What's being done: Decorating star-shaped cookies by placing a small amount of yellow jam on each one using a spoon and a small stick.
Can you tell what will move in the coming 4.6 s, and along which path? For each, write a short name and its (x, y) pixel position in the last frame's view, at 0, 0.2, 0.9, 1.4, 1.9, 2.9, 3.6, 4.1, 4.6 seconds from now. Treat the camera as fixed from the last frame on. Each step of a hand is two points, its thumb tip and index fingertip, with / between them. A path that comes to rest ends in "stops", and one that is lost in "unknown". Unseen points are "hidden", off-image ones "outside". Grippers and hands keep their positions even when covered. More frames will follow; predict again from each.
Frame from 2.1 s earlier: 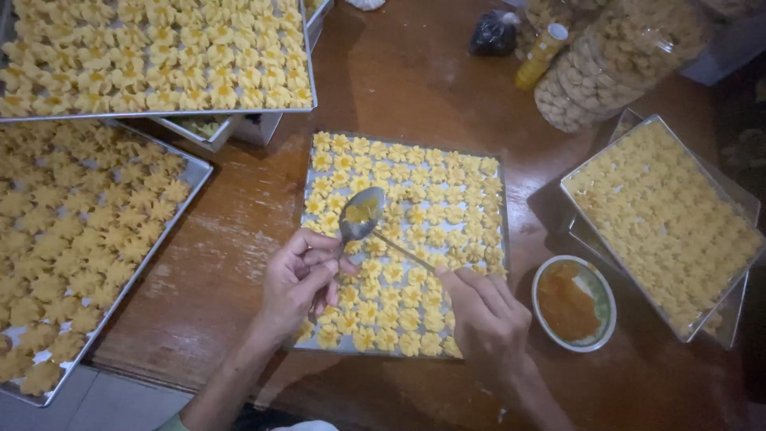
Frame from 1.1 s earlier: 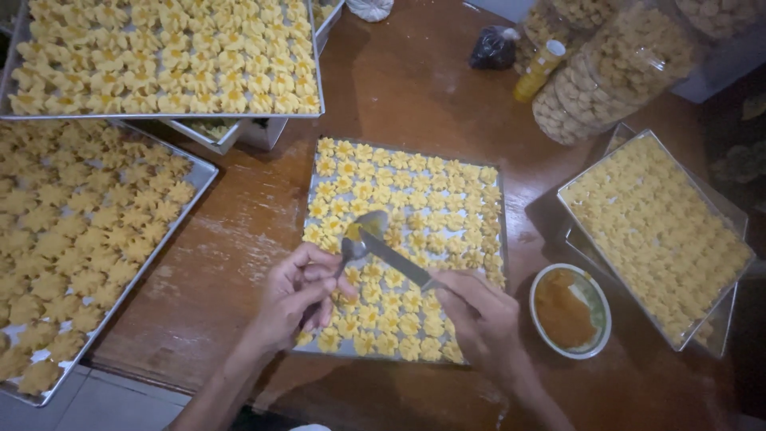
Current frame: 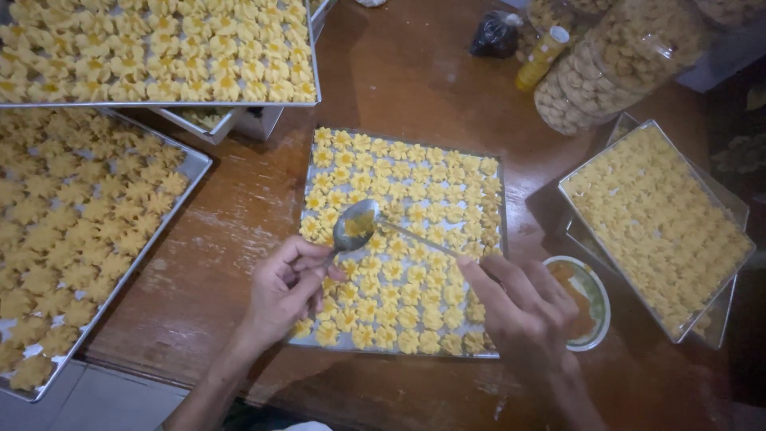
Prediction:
metal spoon: (349, 235) (350, 235) (349, 232) (349, 233) (349, 233) (347, 235) (351, 238) (350, 245) (310, 218)
small knife: (436, 247) (432, 246) (436, 248) (433, 251) (429, 258) (428, 251) (430, 248) (428, 231) (416, 174)
left hand: (322, 266)/(328, 261) (322, 263)/(328, 261) (322, 265)/(326, 258) (323, 266)/(327, 261) (324, 263)/(327, 260) (321, 267)/(326, 261) (326, 269)/(330, 265) (326, 276)/(328, 270) (291, 255)/(289, 249)
right hand: (490, 261)/(465, 256) (492, 256)/(459, 257) (482, 260)/(466, 263) (484, 261)/(460, 260) (512, 289)/(459, 273) (485, 267)/(455, 263) (484, 271)/(458, 257) (485, 248)/(453, 240) (465, 199)/(433, 176)

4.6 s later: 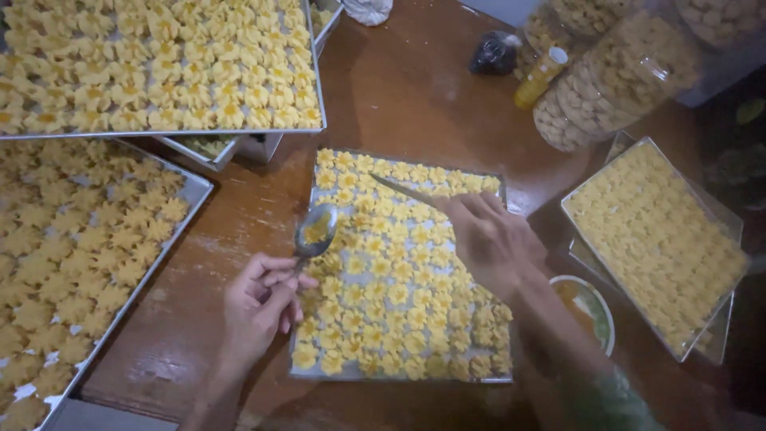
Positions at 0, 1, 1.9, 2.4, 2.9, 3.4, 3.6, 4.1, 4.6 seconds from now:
metal spoon: (312, 242) (310, 242) (310, 242) (311, 241) (302, 232) (329, 231) (339, 229) (346, 236) (349, 242)
small knife: (419, 196) (402, 179) (407, 176) (442, 186) (494, 273) (463, 277) (440, 273) (419, 257) (421, 249)
left hand: (294, 281)/(292, 275) (289, 281)/(291, 274) (291, 280)/(292, 275) (295, 278)/(293, 274) (287, 274)/(285, 255) (304, 272)/(305, 253) (318, 266)/(317, 260) (323, 270)/(327, 263) (320, 273)/(328, 269)
right hand: (469, 221)/(437, 197) (444, 188)/(420, 182) (451, 189)/(432, 184) (471, 209)/(463, 191) (514, 302)/(513, 291) (490, 302)/(482, 293) (487, 296)/(468, 278) (467, 273)/(446, 264) (463, 265)/(446, 257)

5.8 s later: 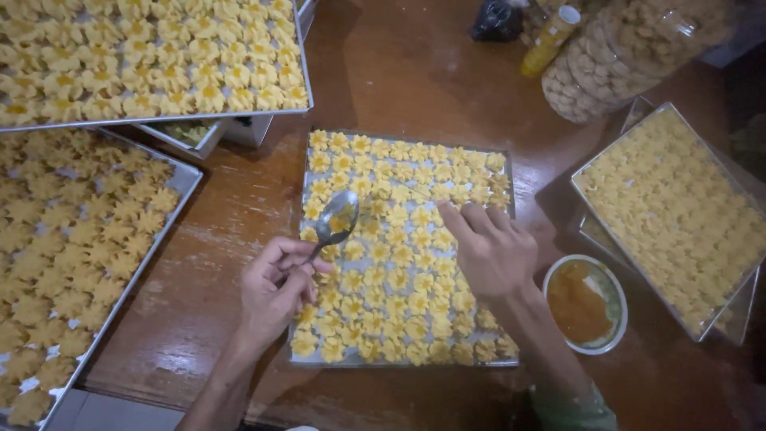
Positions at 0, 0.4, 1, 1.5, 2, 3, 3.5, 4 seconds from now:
small knife: (419, 192) (406, 183) (395, 180) (397, 184) (401, 179) (409, 231) (407, 230) (415, 226)
right hand: (469, 224)/(444, 208) (454, 216)/(427, 197) (442, 211)/(415, 193) (436, 216)/(421, 203) (450, 213)/(427, 195) (460, 247)/(435, 241) (470, 249)/(433, 239) (473, 242)/(439, 231)

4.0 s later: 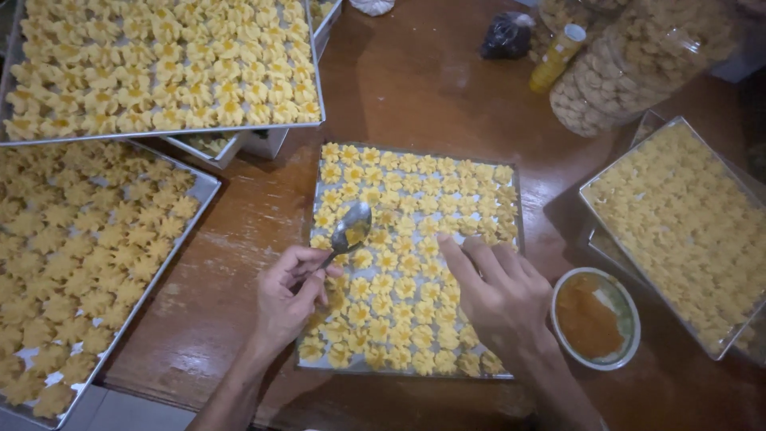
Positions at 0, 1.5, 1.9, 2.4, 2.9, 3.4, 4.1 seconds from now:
small knife: (420, 232) (421, 195) (423, 196) (426, 215) (418, 259) (419, 254) (422, 246)
right hand: (477, 249)/(443, 237) (460, 216)/(443, 209) (457, 220)/(444, 210) (469, 244)/(450, 232) (456, 269)/(446, 262) (458, 263)/(445, 263) (470, 264)/(447, 256)

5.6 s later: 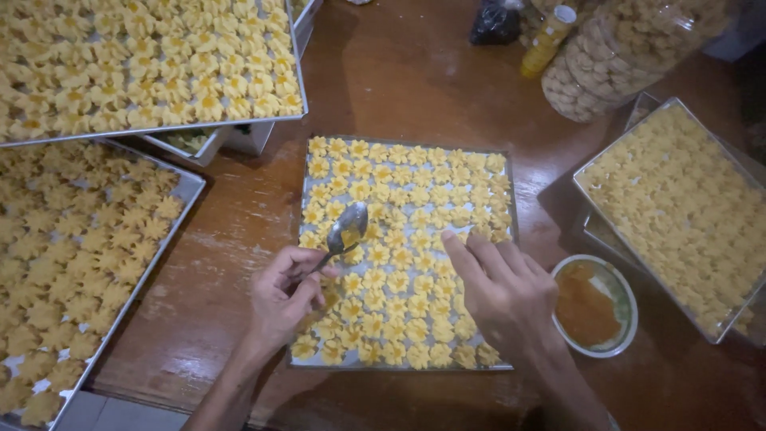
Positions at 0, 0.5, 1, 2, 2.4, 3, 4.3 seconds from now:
small knife: (424, 227) (441, 199) (435, 191) (441, 207) (410, 253) (411, 249) (415, 238)
right hand: (487, 249)/(448, 234) (493, 229)/(460, 207) (479, 226)/(457, 200) (478, 240)/(462, 212) (452, 261)/(436, 260) (457, 260)/(437, 256) (464, 255)/(442, 250)

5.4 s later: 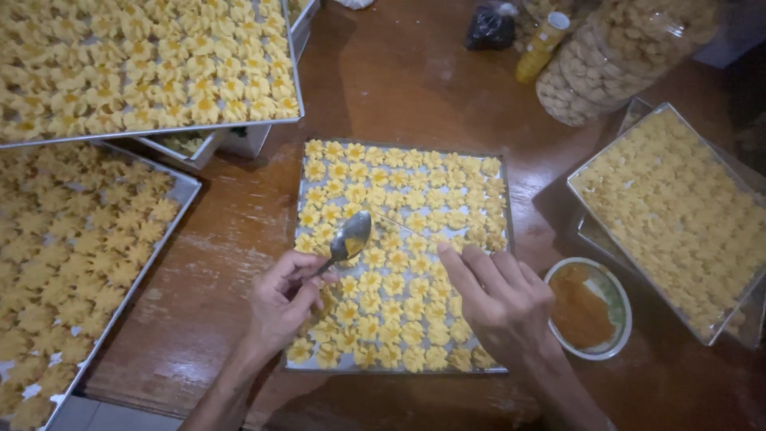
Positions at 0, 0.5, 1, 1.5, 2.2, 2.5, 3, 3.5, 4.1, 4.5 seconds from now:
small knife: (419, 235) (426, 193) (409, 172) (406, 169) (419, 169) (409, 168) (401, 163) (400, 155) (405, 157) (409, 160)
right hand: (465, 254)/(443, 246) (469, 208)/(447, 204) (455, 193)/(429, 178) (446, 193)/(432, 180) (469, 208)/(441, 178) (453, 195)/(429, 174) (450, 180)/(434, 180) (457, 156)/(439, 168) (461, 157)/(446, 175) (457, 162)/(446, 181)

